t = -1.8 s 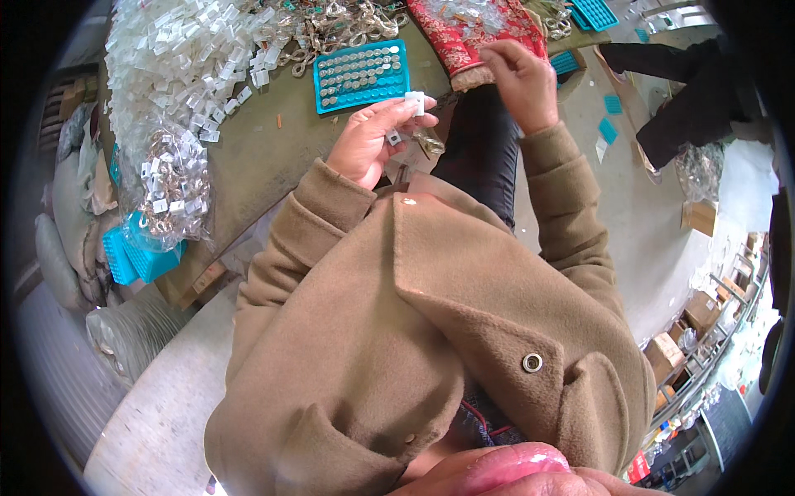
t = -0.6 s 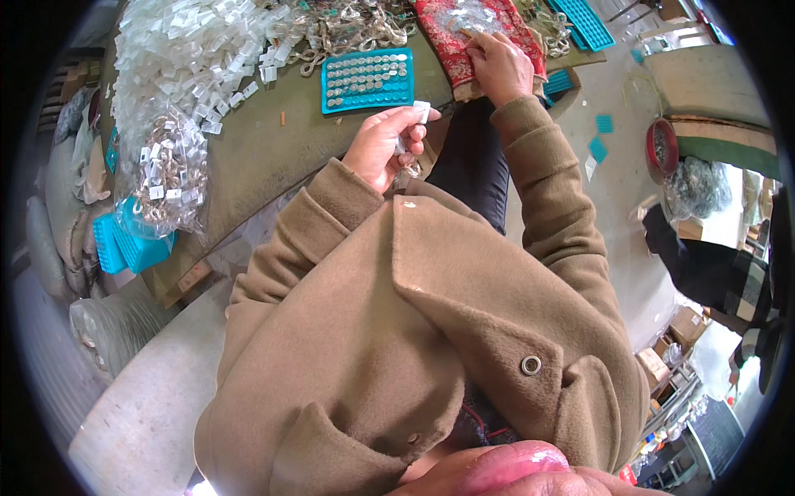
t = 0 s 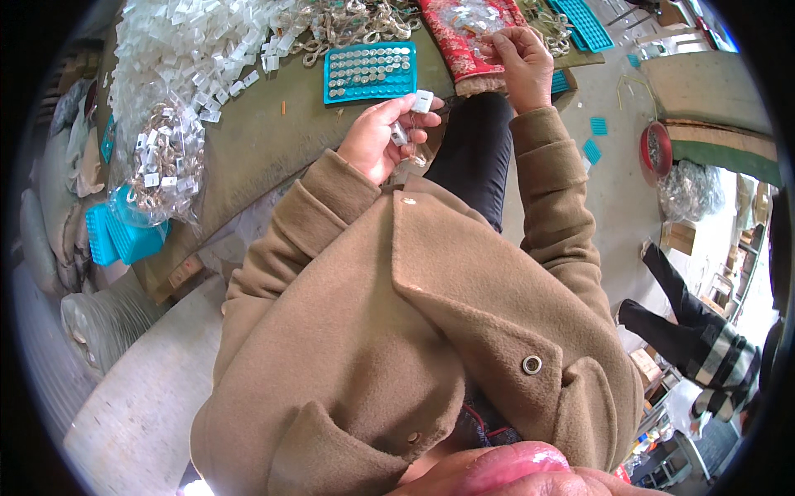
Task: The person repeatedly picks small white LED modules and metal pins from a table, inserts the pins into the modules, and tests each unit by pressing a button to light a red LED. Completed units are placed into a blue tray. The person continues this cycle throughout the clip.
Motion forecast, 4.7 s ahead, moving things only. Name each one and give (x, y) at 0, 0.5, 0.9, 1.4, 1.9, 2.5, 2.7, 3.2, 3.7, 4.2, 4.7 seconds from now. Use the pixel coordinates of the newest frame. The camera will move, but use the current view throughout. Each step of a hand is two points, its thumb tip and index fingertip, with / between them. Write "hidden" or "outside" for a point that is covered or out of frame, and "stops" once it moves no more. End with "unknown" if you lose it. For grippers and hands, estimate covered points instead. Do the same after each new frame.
white LED module with coiled wire: (420, 107) (424, 107) (421, 95) (417, 99) (392, 98) (369, 96) (324, 99) (144, 119) hidden hidden hidden
small clear plastic tab: (486, 38) (474, 54) (470, 66) (430, 92) (403, 98) hidden hidden hidden hidden hidden hidden
left hand: (408, 95)/(433, 102) (415, 96)/(436, 105) (410, 84)/(427, 91) (401, 83)/(417, 97) (385, 87)/(397, 97) (359, 81)/(374, 90) (311, 78)/(331, 79) (137, 115)/(132, 112) (275, 89)/(288, 79) (278, 68)/(292, 61) (264, 61)/(277, 53)
right hand: (492, 38)/(490, 38) (475, 54)/(480, 50) (480, 61)/(476, 62) (436, 92)/(435, 88) (411, 94)/(412, 90) (391, 91)/(386, 84) (363, 72)/(357, 63) (286, 28)/(284, 23) (286, 20)/(283, 18) (287, 23)/(285, 23) (286, 57)/(276, 55)

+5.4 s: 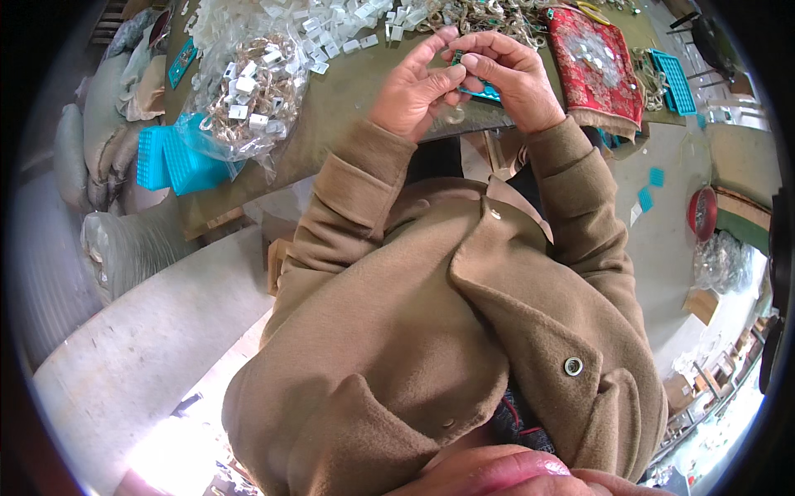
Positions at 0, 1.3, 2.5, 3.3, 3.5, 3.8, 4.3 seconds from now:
coiled wire with green circuit board: (456, 67) (482, 75) (654, 55) hidden hidden hidden hidden
coiled wire with green circuit board: hidden hidden hidden hidden hidden (470, 3) (434, 42)
left hand: (458, 68)/(459, 41) (474, 75)/(477, 75) (393, 33)/(393, 34) (382, 64)/(369, 62) (391, 62)/(378, 55) (379, 58)/(377, 54) (389, 54)/(398, 44)
right hand: (469, 57)/(454, 45) (494, 63)/(486, 62) (652, 56)/(657, 48) (497, 25)/(495, 19) (457, 7)/outside (454, 3)/outside (432, 42)/(439, 31)

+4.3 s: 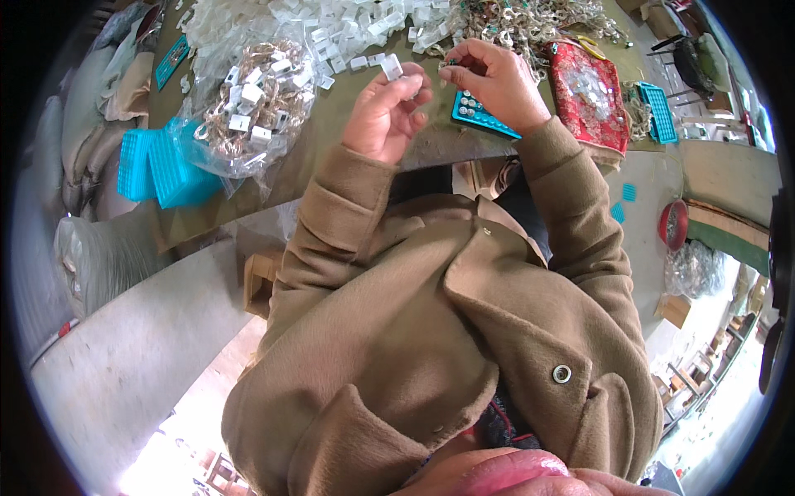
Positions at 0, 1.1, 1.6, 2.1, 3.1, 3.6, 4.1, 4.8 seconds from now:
white hinged plastic case: (393, 68) (467, 109) (470, 110) (463, 107) (490, 88) (502, 90) (472, 93) (456, 103)
coiled wire with green circuit board: (448, 69) (470, 143) (495, 130) (500, 120) (498, 127) (501, 129) (507, 116) (479, 143)
left hand: (406, 78)/(414, 68) (485, 118)/(485, 119) (494, 120)/(492, 114) (479, 121)/(476, 122) (487, 108)/(488, 86) (490, 109)/(491, 90) (471, 99)/(477, 104) (440, 104)/(456, 103)
right hand: (448, 70)/(454, 59) (513, 121)/(510, 97) (504, 117)/(506, 114) (519, 112)/(517, 107) (507, 118)/(501, 115) (501, 114)/(496, 111) (502, 120)/(502, 104) (493, 129)/(488, 124)

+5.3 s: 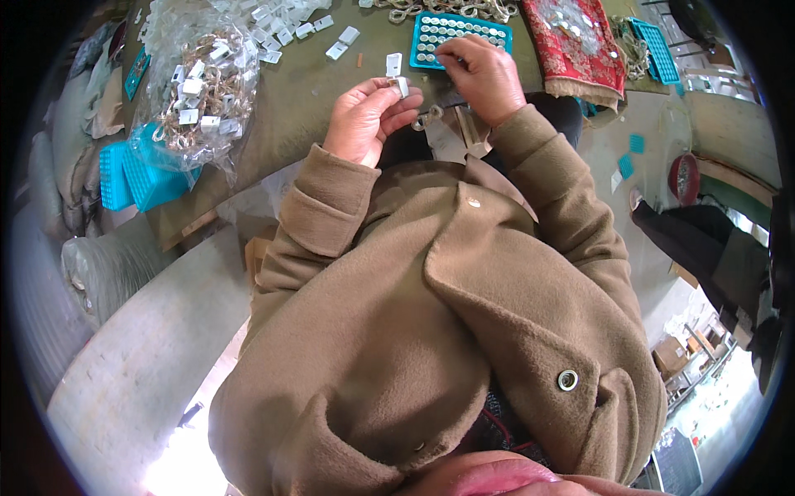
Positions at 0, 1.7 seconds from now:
coiled wire with green circuit board: (426, 118) (403, 123)
right hand: (444, 55)/(443, 51) (412, 78)/(410, 74)

